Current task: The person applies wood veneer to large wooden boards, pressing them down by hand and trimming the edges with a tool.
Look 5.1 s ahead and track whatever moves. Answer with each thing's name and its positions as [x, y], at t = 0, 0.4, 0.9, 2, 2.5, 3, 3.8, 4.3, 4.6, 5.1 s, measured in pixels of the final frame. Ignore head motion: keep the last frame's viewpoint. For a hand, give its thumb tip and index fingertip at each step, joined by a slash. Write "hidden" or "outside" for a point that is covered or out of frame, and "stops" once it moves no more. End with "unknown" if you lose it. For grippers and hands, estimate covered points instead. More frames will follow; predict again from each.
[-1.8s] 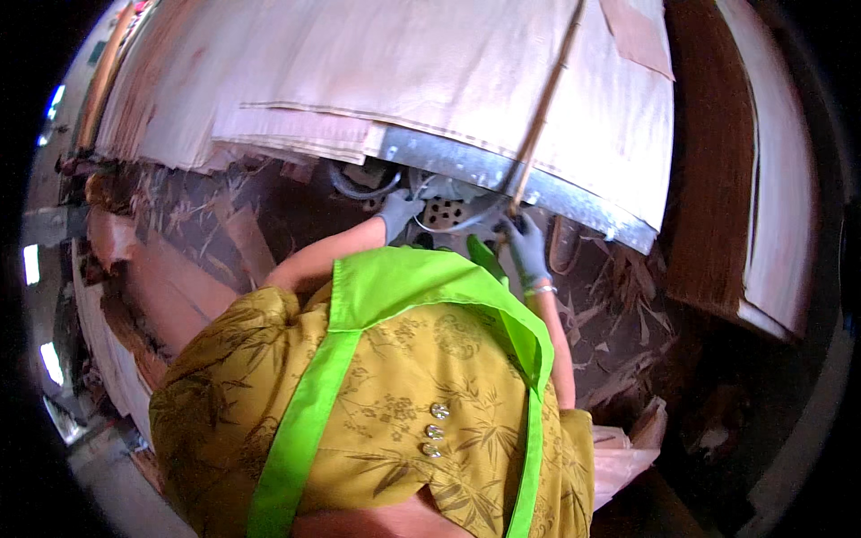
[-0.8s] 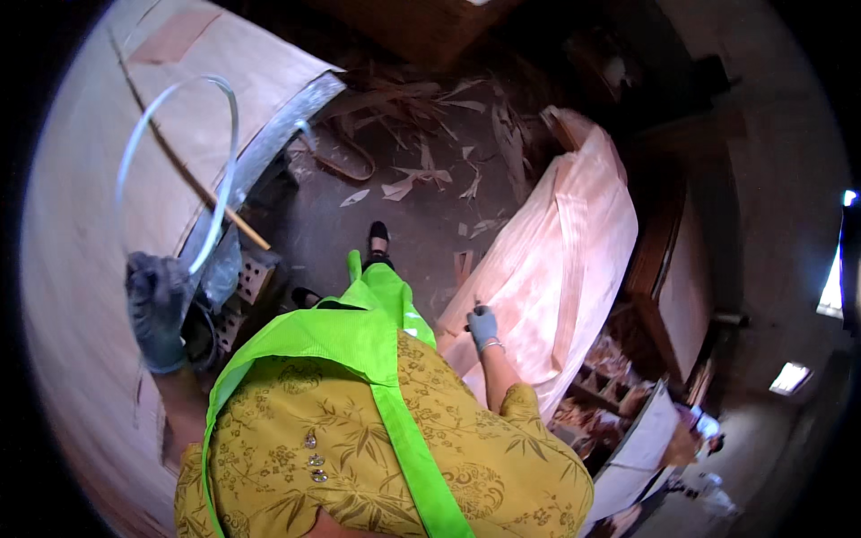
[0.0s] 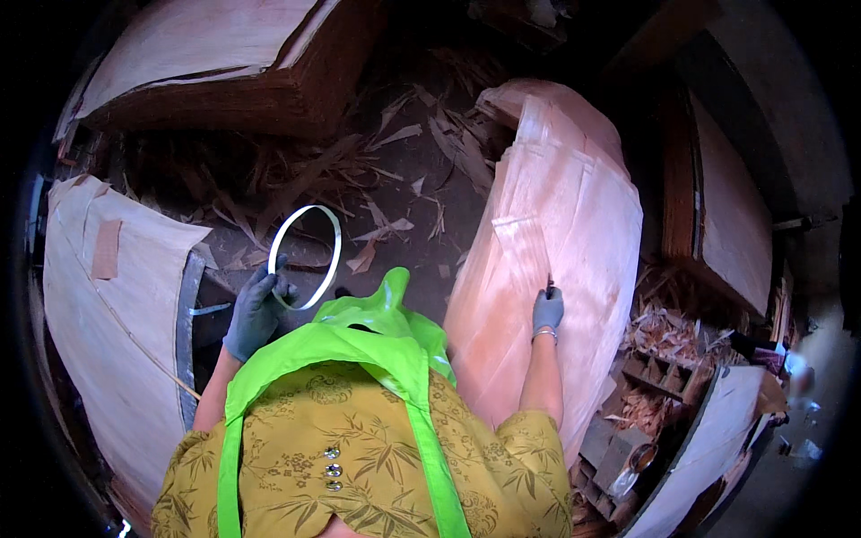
white tape roll: [305, 258] [367, 120] [493, 100] [490, 130] [517, 87] [356, 98] [232, 74] [180, 76] [160, 77] [138, 88]
small utility knife: [550, 286] [473, 183] hidden hidden [510, 88] [324, 90] hidden hidden hidden hidden
long rectangular veneer strip: hidden hidden hidden [537, 167] [564, 108] [602, 123] [254, 457] [117, 373] [95, 406] [84, 343]
left hand: [272, 277]/[286, 260] [352, 150]/[364, 148] [458, 106]/[465, 113] [533, 112]/[535, 104] [592, 82]/[591, 87] [665, 86]/[664, 105] [160, 417]/[158, 437] [58, 331]/[57, 338] [51, 321]/[56, 335] [57, 275]/[57, 284]
right hand: [543, 291]/[546, 292] [463, 183]/[464, 179] [488, 96]/[487, 96] [490, 129]/[484, 133] [504, 78]/[500, 81] [342, 92]/[343, 93] [222, 70]/[223, 70] [175, 73]/[179, 71] [157, 77]/[159, 77] [135, 87]/[138, 86]

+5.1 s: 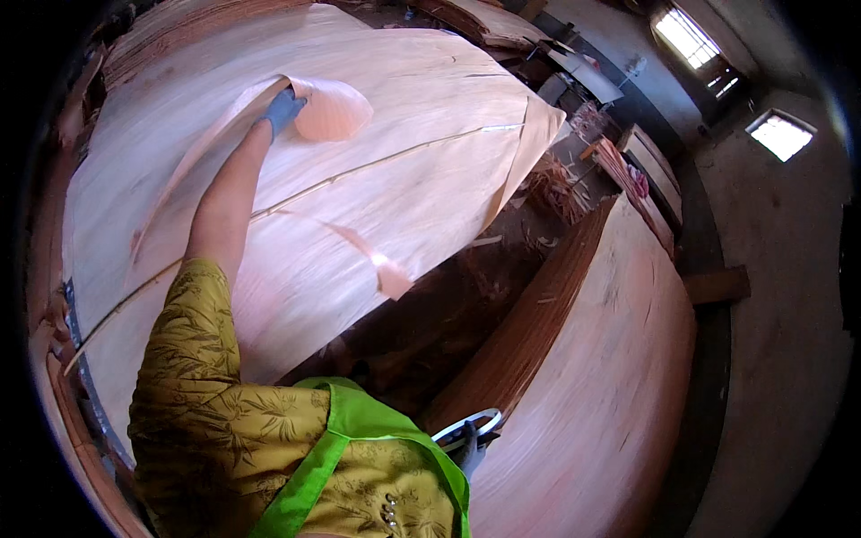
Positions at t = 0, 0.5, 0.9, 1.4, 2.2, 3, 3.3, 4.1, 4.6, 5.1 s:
white tape roll: [464, 432] [494, 362] [472, 290] [529, 291] hidden [566, 187] [565, 190] [556, 180] [549, 196] [545, 175]
long rectangular veneer strip: [249, 105] [244, 132] stops
squarish veneer scrap: [219, 314] [219, 314] [219, 314] [235, 284] [251, 207] [281, 105] [391, 142] [343, 112] stops
large pale veneer sheet: [316, 168] [316, 168] [316, 168] [316, 168] [316, 168] [316, 168] [316, 168] [417, 126] [409, 119] [348, 102]
left hand: [306, 100]/[303, 90] [333, 291]/[316, 255] [256, 378]/[227, 338] [215, 327]/[215, 324] [295, 235]/[272, 280] [308, 79]/[306, 77] [448, 136]/[447, 143] [433, 239]/[439, 248] [415, 215]/[416, 222] [437, 136]/[428, 129]
right hand: [472, 427]/[475, 427] [492, 343]/[491, 345] [468, 284]/[466, 286] [534, 281]/[530, 282] [556, 229]/[550, 229] [562, 178]/[557, 178] [562, 177]/[562, 179] [556, 166]/[557, 169] [553, 183]/[553, 185] [552, 169]/[552, 173]

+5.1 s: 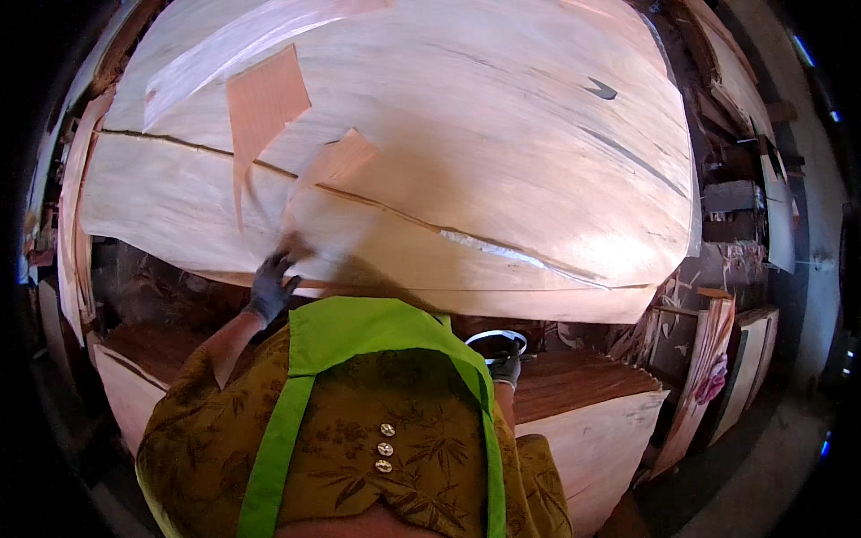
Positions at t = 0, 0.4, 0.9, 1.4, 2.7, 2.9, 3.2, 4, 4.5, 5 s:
white tape roll: [494, 346] [504, 347] [530, 348] hidden [623, 337] [659, 367] hidden hidden hidden hidden
small utility knife: hidden hidden hidden hidden hidden hidden hidden [645, 154] [633, 180] [628, 170]
squarish veneer scrap: [266, 101] [266, 101] [281, 59] [300, 42] outside [596, 76] [614, 167] [613, 124] [611, 127] [595, 130]
long thin bamboo stick: [343, 195] [345, 189] [340, 78] [321, 77] [321, 77] [321, 77] [321, 77] [330, 95] [329, 104] [329, 104]
left hand: [296, 279]/[291, 266] [353, 198]/[360, 190] [339, 105]/[337, 81] [271, 144]/[262, 143] outside [551, 88]/[559, 76] [579, 207]/[601, 192] [437, 114]/[436, 112] [540, 91]/[538, 78] [547, 98]/[548, 79]
right hand: [512, 344]/[507, 349] [525, 349]/[520, 345] [551, 349]/[540, 343] [555, 253]/[549, 258] [627, 358]/[626, 357] [648, 379]/[647, 378] [647, 376]/[646, 377] [641, 153]/[642, 153] [625, 175]/[617, 174] [617, 165]/[617, 165]

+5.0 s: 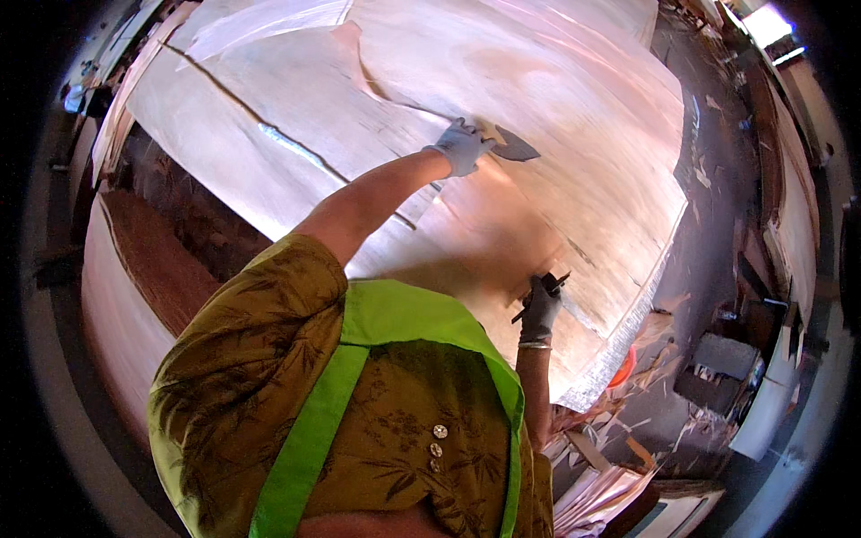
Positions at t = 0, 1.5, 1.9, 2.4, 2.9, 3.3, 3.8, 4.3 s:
small utility knife: [549, 291] [470, 113] [482, 122] [567, 200] [478, 144] [458, 113] [459, 150] [503, 177]
squarish veneer scrap: [498, 222] [480, 132] stops
left hand: [476, 163]/[489, 140] [451, 126]/[451, 117] [449, 126]/[456, 116] [451, 122]/[445, 113] [447, 133]/[453, 109] [452, 131]/[448, 105] [452, 141]/[454, 112] [450, 152]/[464, 135]
right hand: [535, 277]/[536, 278] [479, 120]/[479, 117] [490, 124]/[498, 125] [572, 207]/[574, 215] [477, 160]/[483, 147] [456, 124]/[462, 126] [464, 158]/[468, 158] [516, 184]/[514, 183]

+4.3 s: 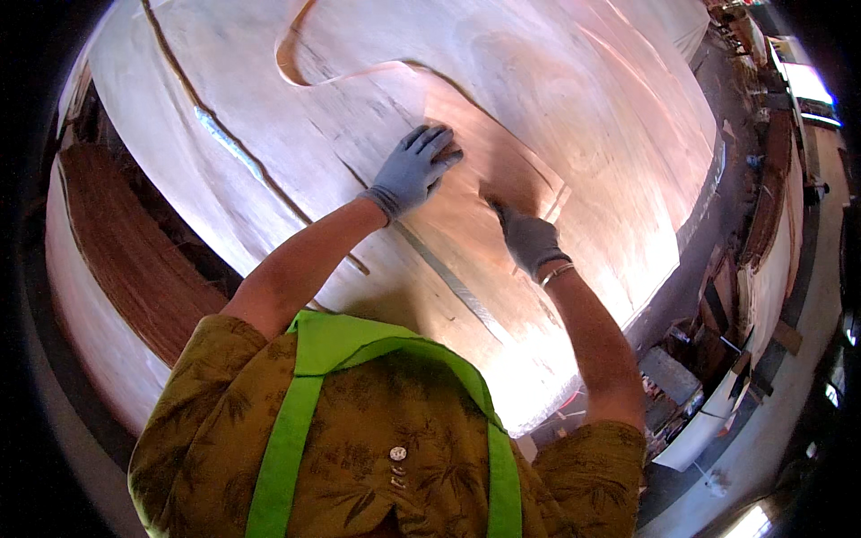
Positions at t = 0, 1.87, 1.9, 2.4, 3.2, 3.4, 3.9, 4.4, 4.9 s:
small utility knife: [496, 207] [523, 157] [522, 155] [524, 148] [527, 145] [530, 143] [519, 151] [337, 161] [360, 181]
squarish veneer scrap: [484, 182] [484, 182] [484, 182] [484, 182] [225, 247] [127, 331] hidden hidden hidden
long thin bamboo stick: [188, 91] [188, 91] [188, 91] [188, 91] [188, 91] [188, 91] [177, 92] [158, 112] [158, 112]
thin curled veneer offcut: hidden [299, 75] [288, 72] [145, 322] hidden hidden hidden hidden hidden
left hand: [437, 170]/[461, 153] [221, 131]/[223, 117] [195, 139]/[196, 126] [358, 197]/[379, 177] [205, 245]/[205, 240] [168, 259]/[171, 259] [246, 146]/[246, 147] [228, 113]/[233, 99] outside
right hand: [511, 223]/[508, 215] [513, 171]/[520, 173] [513, 171]/[519, 174] [510, 161]/[520, 139] [514, 154]/[521, 137] [517, 157]/[521, 129] [512, 172]/[522, 166] [337, 160]/[343, 163] [376, 186]/[382, 184]

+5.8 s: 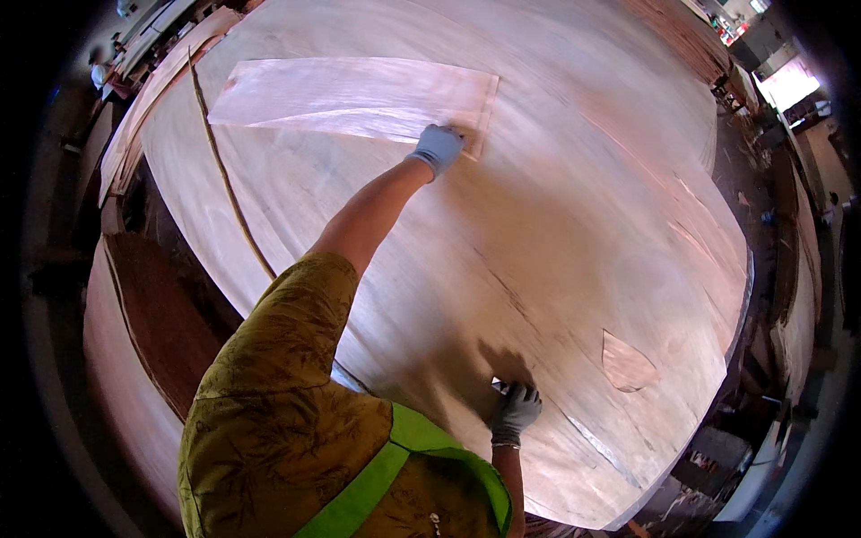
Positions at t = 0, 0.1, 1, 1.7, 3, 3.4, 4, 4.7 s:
small utility knife: [502, 386] [502, 385] [583, 493] outside [626, 503] [618, 510] [516, 365] [560, 381]
long rectangular veneer strip: [357, 98] [358, 102] [430, 410] [508, 507] [565, 473] [539, 441] [509, 443] [503, 425]
left hand: [461, 145]/[455, 144] [462, 147]/[456, 147] [446, 444]/[472, 432] [483, 361]/[483, 350] [463, 292]/[464, 280] [505, 372]/[510, 354] [465, 325]/[462, 311] [466, 327]/[465, 302]
right hand: [511, 387]/[519, 386] [512, 387]/[520, 385] [571, 490]/[583, 480] outside [617, 500]/[614, 503] [622, 499]/[624, 499] [517, 372]/[520, 354] [563, 388]/[567, 376]

